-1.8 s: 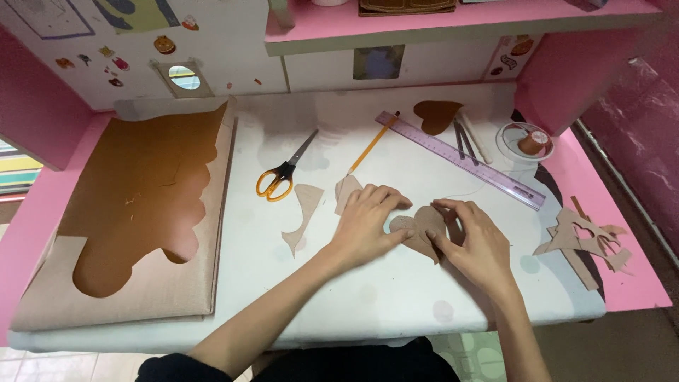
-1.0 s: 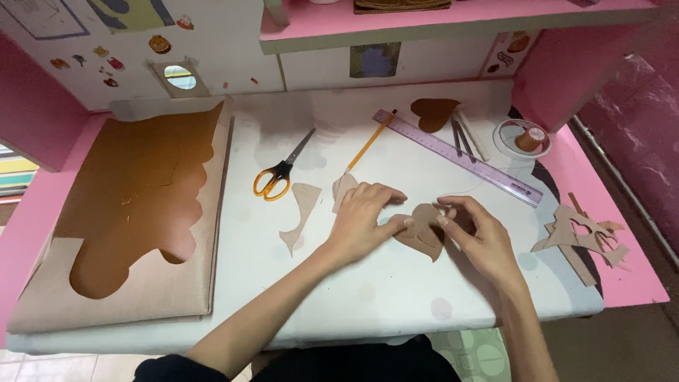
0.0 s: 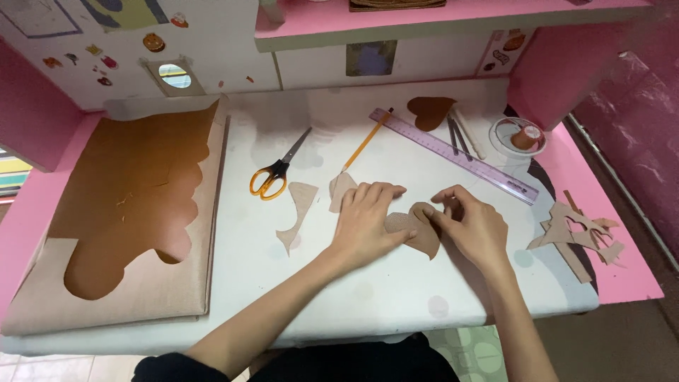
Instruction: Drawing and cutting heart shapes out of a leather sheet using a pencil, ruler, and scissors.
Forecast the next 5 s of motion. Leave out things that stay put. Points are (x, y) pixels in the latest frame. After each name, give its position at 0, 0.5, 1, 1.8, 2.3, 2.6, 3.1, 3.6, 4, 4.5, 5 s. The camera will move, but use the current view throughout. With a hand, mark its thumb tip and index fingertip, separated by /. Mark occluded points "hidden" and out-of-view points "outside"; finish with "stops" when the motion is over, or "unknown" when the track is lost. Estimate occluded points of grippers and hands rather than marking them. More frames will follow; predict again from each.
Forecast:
orange-handled scissors: (279, 168) (279, 168) (279, 168) (279, 168) (279, 168) (291, 171) (293, 160) (284, 162) stops
light brown leather heart with thread: (416, 230) (417, 231) (415, 231) (415, 231) (415, 231) (416, 233) (372, 233) (361, 237) (361, 237) (358, 243) (419, 219)
triangular beige leather scrap: (339, 188) (339, 188) (339, 188) (339, 188) (339, 188) (339, 188) (339, 188) (339, 188) (322, 208) (335, 205) (335, 205)
curved beige leather offcut: (299, 210) (299, 210) (299, 210) (299, 210) (299, 210) (305, 195) (307, 174) (325, 164) (311, 164) (314, 182) (310, 178)
small scalloped leather piece: (421, 213) (422, 214) (423, 214) (423, 214) (423, 216) (423, 216) (383, 217) (367, 212) (375, 215) (384, 220) (393, 224)
left hand: (408, 233)/(403, 194) (406, 232)/(403, 191) (380, 198)/(383, 189) (345, 181)/(354, 197) (298, 196)/(291, 180) (299, 205)/(288, 180) (300, 181)/(286, 170) (322, 176)/(314, 172) (307, 178)/(307, 159) (320, 212)/(323, 178) (319, 209)/(321, 186)
right hand: (428, 212)/(436, 203) (432, 213)/(436, 201) (459, 205)/(459, 197) (436, 206)/(439, 199) (436, 207)/(429, 204) (430, 214)/(430, 208) (390, 210)/(390, 208) (370, 185)/(374, 185) (336, 207)/(336, 194) (353, 244)/(367, 228) (415, 223)/(424, 210)

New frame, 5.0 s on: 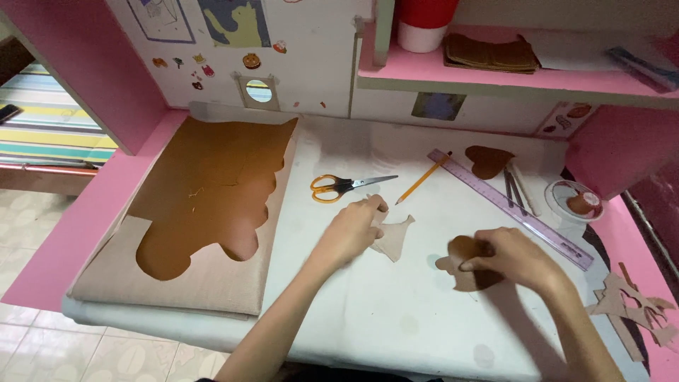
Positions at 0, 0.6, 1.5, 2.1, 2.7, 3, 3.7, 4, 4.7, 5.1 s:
orange pencil: (423, 178) (416, 184) (452, 253) (457, 249) (440, 223) (433, 226) (432, 226) (433, 224) (438, 231) (438, 235)
triangular beige leather scrap: (393, 238) (402, 243) (379, 256) (372, 273) (371, 273) (375, 278) stops
curved beige leather offcut: (375, 206) (372, 208) (367, 212) (345, 211) stops
left hand: (377, 236)/(381, 214) (387, 230)/(398, 216) (354, 219)/(374, 218) (361, 282)/(363, 260) (370, 281)/(359, 261) (362, 273)/(368, 254) (365, 270)/(368, 256) (366, 269)/(369, 254) stops
right hand: (463, 266)/(473, 255) (422, 190)/(414, 183) (398, 240)/(414, 243) (448, 222)/(407, 251) (374, 243)/(391, 249) (382, 237)/(401, 251) (382, 238)/(394, 252) (381, 238)/(394, 252) (391, 241)/(401, 252) (391, 245)/(402, 257)

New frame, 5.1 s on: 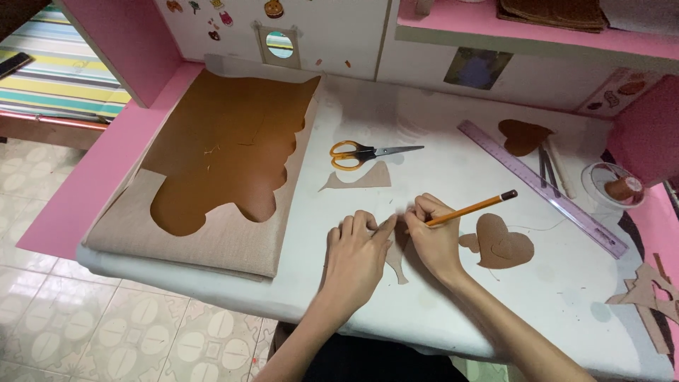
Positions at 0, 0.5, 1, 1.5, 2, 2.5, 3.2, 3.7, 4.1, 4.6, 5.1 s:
orange pencil: (463, 211) (460, 218) (470, 201) (455, 199) (454, 203) (455, 201) (453, 205) (454, 201) (449, 203) (448, 202) (469, 242)
triangular beige leather scrap: (395, 251) (395, 251) (395, 247) (393, 248) (394, 248) (394, 248) (392, 248) (393, 248) (393, 249) (393, 251) (378, 254)
left hand: (386, 239)/(391, 221) (386, 240)/(391, 221) (386, 242)/(386, 223) (386, 244)/(384, 239) (386, 244)/(384, 240) (387, 244)/(384, 241) (387, 245)/(383, 242) (388, 244)/(383, 242) (386, 245)/(383, 243) (387, 245)/(382, 242) (375, 240)/(378, 236)
right hand: (412, 218)/(424, 230) (408, 225)/(421, 239) (399, 192)/(421, 208) (405, 212)/(416, 226) (407, 211)/(417, 225) (407, 213)/(418, 227) (401, 211)/(411, 228) (406, 211)/(417, 225) (401, 210)/(411, 225) (389, 209)/(404, 228) (395, 228)/(412, 249)

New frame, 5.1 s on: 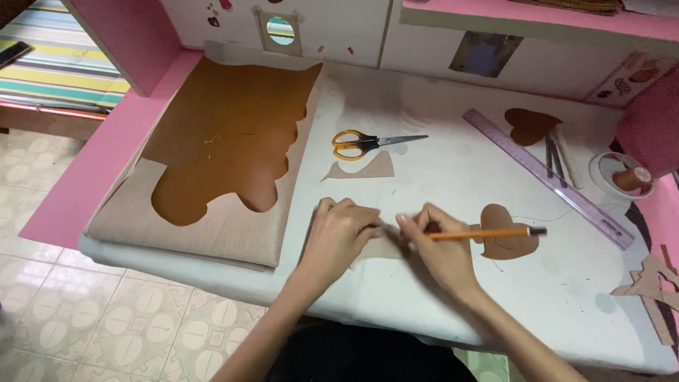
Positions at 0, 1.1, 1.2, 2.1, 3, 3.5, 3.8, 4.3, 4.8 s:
orange pencil: (474, 233) (436, 200) (434, 202) (444, 211) (443, 206) (443, 205) (452, 202) (483, 194) (487, 200)
triangular beige leather scrap: (381, 245) (380, 251) (379, 251) (380, 251) (381, 251) (381, 250) (382, 249) (384, 231) (382, 229)
left hand: (379, 231)/(381, 227) (368, 235)/(373, 230) (367, 234)/(373, 229) (371, 238)/(375, 229) (372, 237)/(376, 228) (372, 238)/(376, 229) (372, 237)/(376, 228) (366, 236)/(352, 246) (356, 241)/(351, 238)
right hand: (398, 219)/(415, 240) (372, 216)/(392, 233) (372, 216)/(390, 235) (388, 220)/(404, 239) (396, 225)/(414, 238) (395, 222)/(414, 237) (388, 211)/(409, 231) (438, 172)/(452, 194) (412, 183)/(433, 193)

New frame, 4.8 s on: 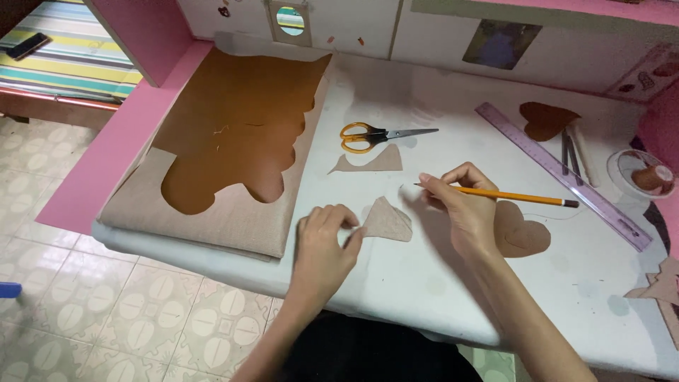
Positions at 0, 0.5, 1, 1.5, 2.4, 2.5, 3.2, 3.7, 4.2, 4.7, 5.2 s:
orange pencil: (496, 194) (437, 181) (437, 187) (437, 187) (428, 188) (427, 186) (437, 184) (437, 186) (439, 183) (438, 185) (434, 186)
left hand: (361, 233)/(356, 230) (360, 231)/(368, 223) (362, 231)/(362, 229) (364, 231)/(362, 230) (361, 230)/(362, 230) (362, 231)/(363, 229) (361, 232)/(363, 229) (361, 231)/(364, 229) (361, 231)/(364, 229) (362, 232)/(373, 213) (363, 233)/(371, 211)
right hand: (419, 176)/(440, 186) (388, 192)/(402, 206) (389, 193)/(402, 210) (389, 195)/(399, 212) (381, 199)/(393, 215) (384, 200)/(398, 214) (392, 194)/(405, 209) (394, 193)/(404, 208) (396, 196)/(408, 206) (392, 200)/(405, 213) (392, 201)/(403, 216)

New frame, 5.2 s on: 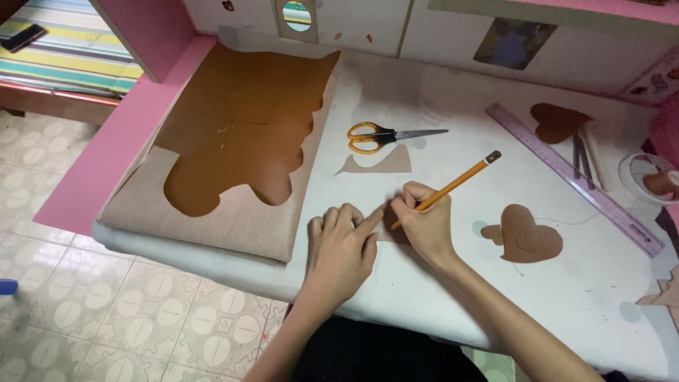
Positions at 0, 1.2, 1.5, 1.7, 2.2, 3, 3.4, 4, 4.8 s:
orange-handled scissors: (388, 135) (388, 135) (388, 135) (388, 135) (388, 135) (389, 135) (426, 121) (469, 151) (459, 157)
orange pencil: (447, 190) (463, 188) (475, 175) (490, 144) (511, 140) hidden hidden hidden hidden
triangular beige leather scrap: (394, 228) (397, 226) (396, 225) (400, 230) (413, 239) (472, 138) (530, 104) (533, 114) (512, 122)
left hand: (372, 237)/(380, 214) (371, 236)/(382, 212) (378, 241)/(368, 218) (379, 244)/(369, 232) (383, 241)/(384, 237) (368, 144)/(367, 137) (427, 152)/(410, 156) (468, 189)/(451, 181) (450, 185)/(442, 178)
right hand: (401, 204)/(413, 220) (409, 191)/(422, 207) (464, 146)/(465, 176) (494, 146)/(479, 158) (478, 171)/(477, 159) (492, 124)/(477, 127) (508, 115)/(512, 105) (512, 109)/(513, 109) (495, 129)/(499, 124)

